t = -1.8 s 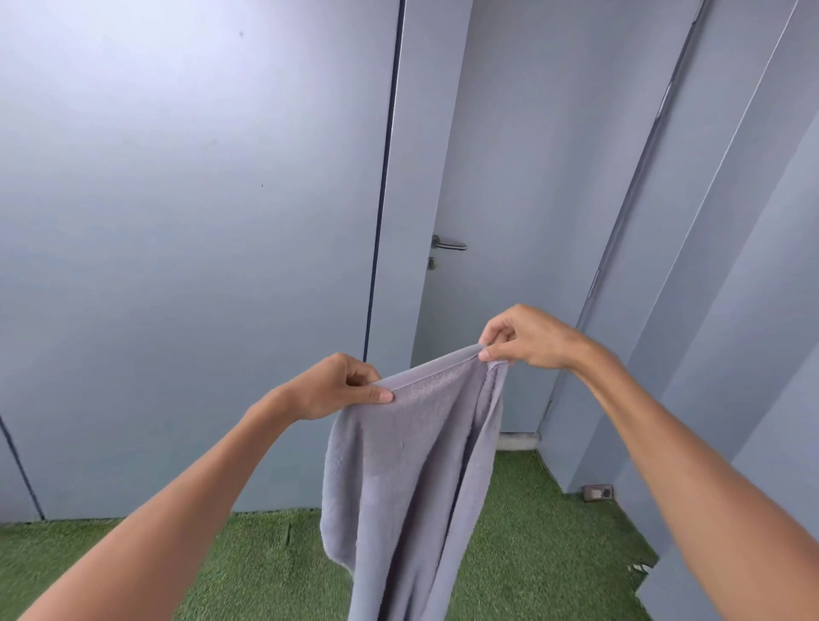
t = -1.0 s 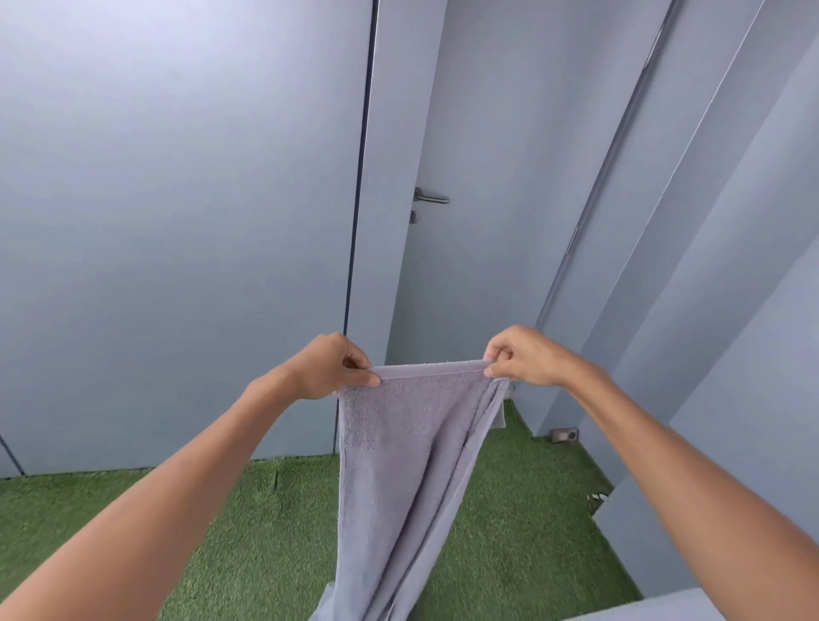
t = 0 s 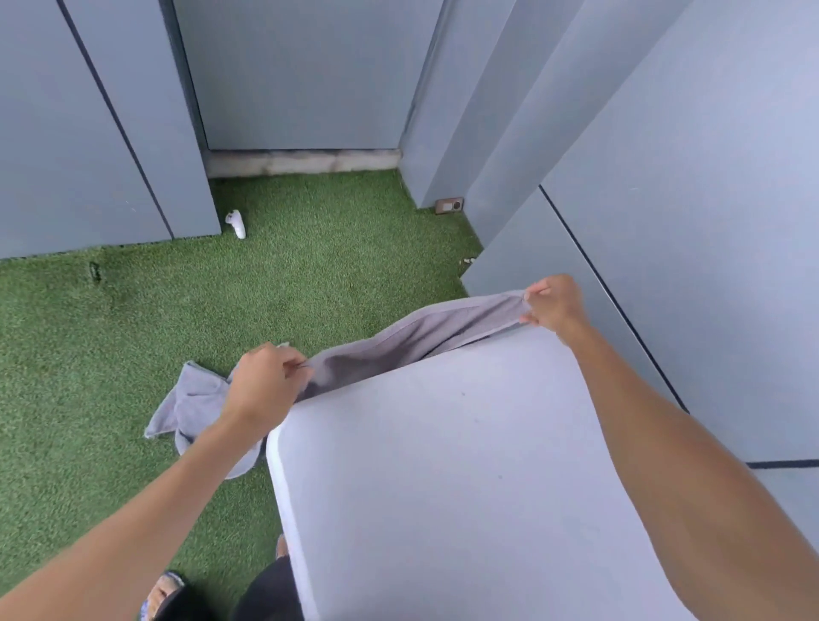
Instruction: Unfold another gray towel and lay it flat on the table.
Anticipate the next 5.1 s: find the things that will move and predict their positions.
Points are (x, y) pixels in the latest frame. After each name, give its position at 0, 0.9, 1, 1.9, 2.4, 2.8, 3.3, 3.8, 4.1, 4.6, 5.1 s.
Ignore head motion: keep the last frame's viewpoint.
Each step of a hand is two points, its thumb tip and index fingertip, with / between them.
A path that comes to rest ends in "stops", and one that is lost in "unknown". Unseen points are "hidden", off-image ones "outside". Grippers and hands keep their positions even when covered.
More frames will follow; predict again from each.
gray towel: (371, 355) (310, 390) (314, 397) (482, 472) (559, 617) outside outside outside outside outside outside
left hand: (306, 368)/(305, 381) (286, 443)/(289, 444) (288, 451)/(290, 455) outside outside outside outside outside outside outside outside
right hand: (533, 301)/(525, 303) (581, 334)/(576, 341) (587, 340)/(581, 342) (684, 504)/(671, 491) outside/(746, 620) outside outside outside outside outside outside

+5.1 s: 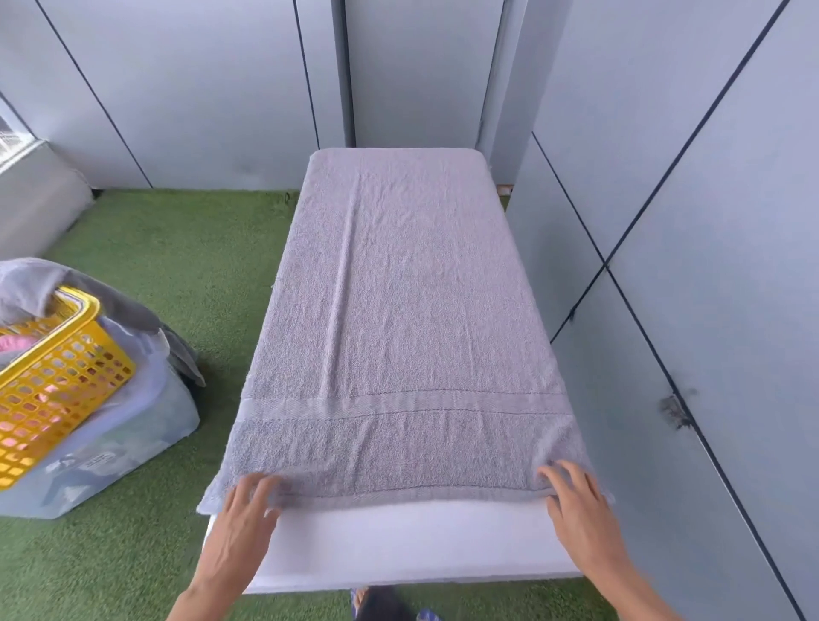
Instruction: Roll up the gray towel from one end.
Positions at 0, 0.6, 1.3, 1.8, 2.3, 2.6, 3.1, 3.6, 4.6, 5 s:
gray towel: (403, 314) (393, 309) (394, 301) (393, 299) (394, 296) (392, 297) stops
left hand: (274, 529)/(282, 490) (206, 544)/(234, 505) (232, 504)/(243, 498) (226, 497)/(222, 495) (232, 518)/(233, 499) (219, 514)/(233, 485) (226, 492)/(227, 490) (226, 504)/(239, 477) (228, 482)/(228, 464) (227, 511)/(238, 485)
right hand: (556, 514)/(543, 486) (580, 517)/(562, 499) (585, 501)/(573, 495) (581, 504)/(575, 494) (578, 524)/(572, 497) (590, 506)/(576, 492) (584, 498)/(578, 490) (584, 510)/(577, 486) (574, 493)/(580, 487) (576, 524)/(572, 495)

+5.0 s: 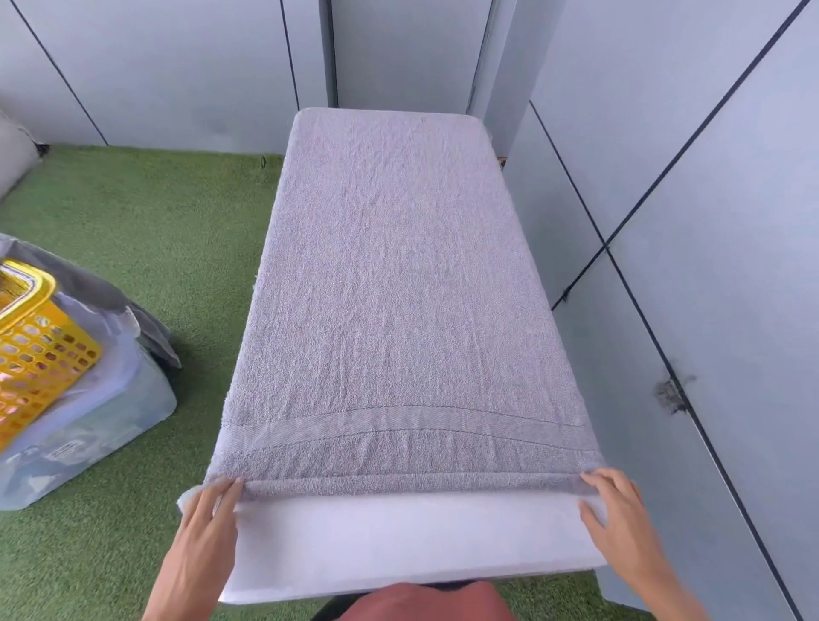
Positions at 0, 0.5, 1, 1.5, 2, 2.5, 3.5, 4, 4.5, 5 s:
left hand: (222, 520)/(232, 491) (219, 500)/(235, 488) (224, 513)/(229, 488) (221, 494)/(230, 478) (223, 479)/(228, 475) (229, 493)/(239, 464) (223, 467)/(238, 461) (228, 510)/(238, 465) (223, 471)/(235, 459) (239, 500)/(241, 458)
right hand: (589, 520)/(585, 491) (605, 500)/(591, 498) (587, 507)/(584, 486) (608, 506)/(591, 490) (597, 477)/(588, 472) (595, 486)/(580, 466) (598, 475)/(580, 466) (587, 486)/(578, 455) (598, 478)/(579, 467) (584, 468)/(579, 450)

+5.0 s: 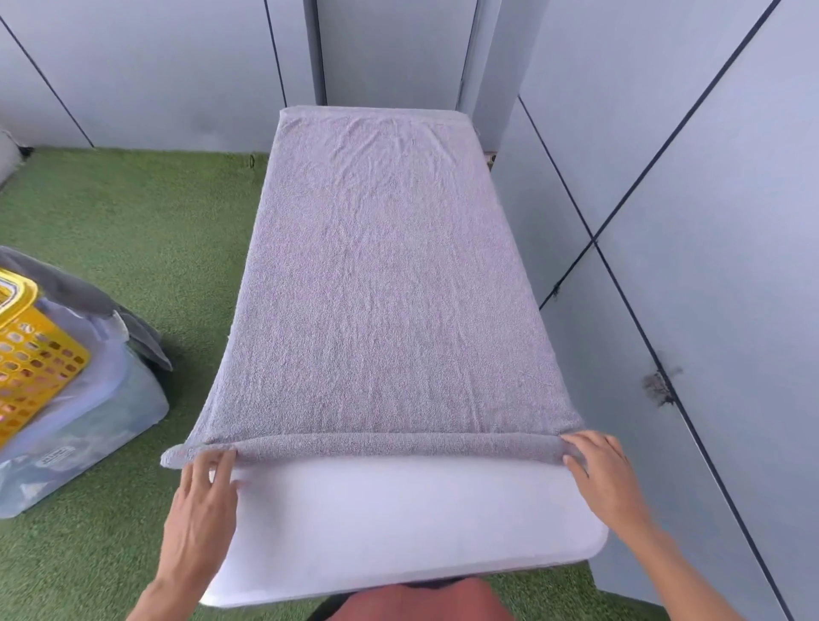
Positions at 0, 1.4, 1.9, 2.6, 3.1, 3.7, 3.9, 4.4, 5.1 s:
left hand: (226, 503)/(227, 462) (222, 457)/(229, 449) (210, 476)/(233, 459) (218, 484)/(230, 439) (223, 442)/(235, 433) (217, 457)/(234, 453) (224, 456)/(244, 444) (230, 475)/(239, 433) (219, 442)/(236, 433)
right hand: (570, 463)/(565, 445) (570, 452)/(562, 440) (576, 458)/(568, 457) (566, 464)/(559, 441) (569, 446)/(562, 431) (571, 441)/(554, 426) (574, 457)/(557, 453) (548, 459)/(558, 429) (558, 436)/(553, 430)

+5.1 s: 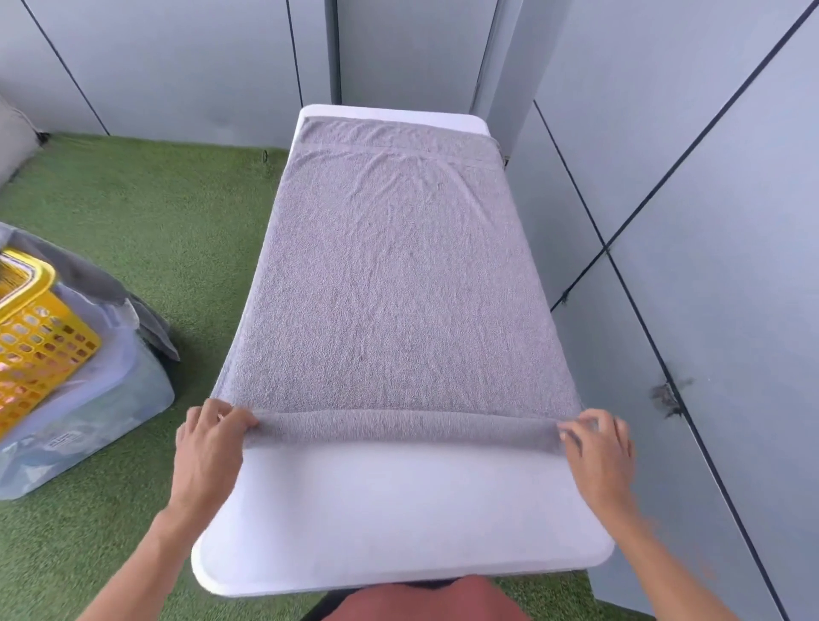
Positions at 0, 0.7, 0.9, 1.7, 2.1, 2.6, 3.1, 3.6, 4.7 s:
gray towel: (398, 288) (396, 299) (398, 292) (398, 301) (400, 299) (399, 306) (401, 303) (401, 311) (401, 314)
left hand: (232, 431)/(249, 423) (241, 447)/(255, 433) (242, 430)/(246, 422) (240, 435)/(256, 419) (272, 461)/(269, 421) (249, 427)/(262, 404) (244, 450)/(266, 419) (261, 435)/(263, 421) (286, 451)/(266, 407)
right hand: (568, 441)/(564, 435) (578, 463)/(558, 458) (566, 431)/(557, 424) (570, 441)/(566, 413) (545, 469)/(554, 436) (558, 444)/(557, 423) (552, 446)/(551, 421) (547, 444)/(554, 430) (526, 460)/(537, 425)

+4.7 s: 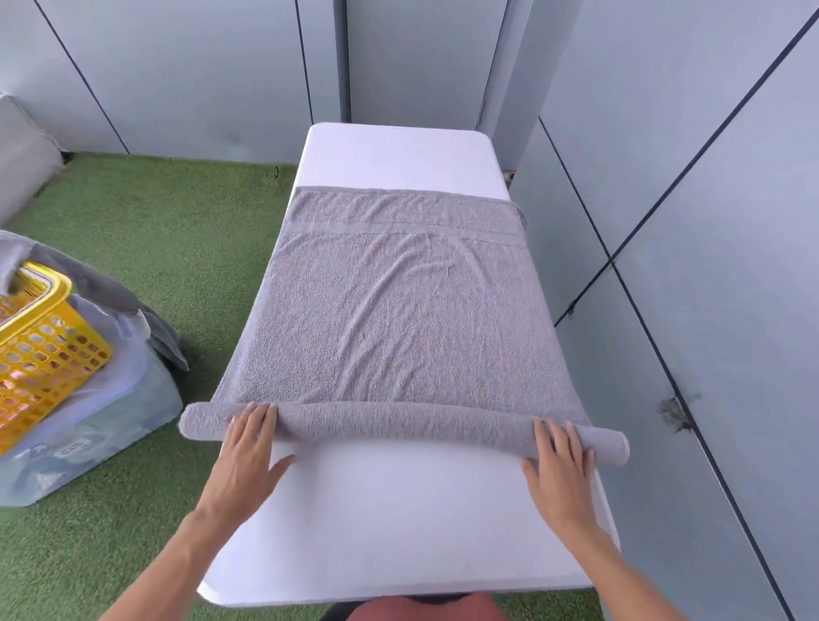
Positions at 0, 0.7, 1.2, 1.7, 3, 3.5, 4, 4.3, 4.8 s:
gray towel: (402, 327) (404, 337) (399, 353) (402, 347) (400, 358) (400, 350) (400, 360) (400, 362) (403, 367)
left hand: (286, 462)/(267, 417) (287, 448)/(281, 417) (257, 456)/(271, 444) (284, 468)/(273, 430) (257, 431)/(275, 402) (272, 454)/(285, 406) (273, 429)/(277, 405) (267, 458)/(282, 415) (292, 425)/(288, 392)
right hand: (527, 476)/(539, 440) (535, 456)/(545, 443) (540, 471)/(542, 448) (529, 472)/(541, 450) (551, 448)/(545, 429) (533, 432)/(538, 399) (541, 430)/(542, 406) (538, 444)/(532, 411) (533, 443)/(543, 408)

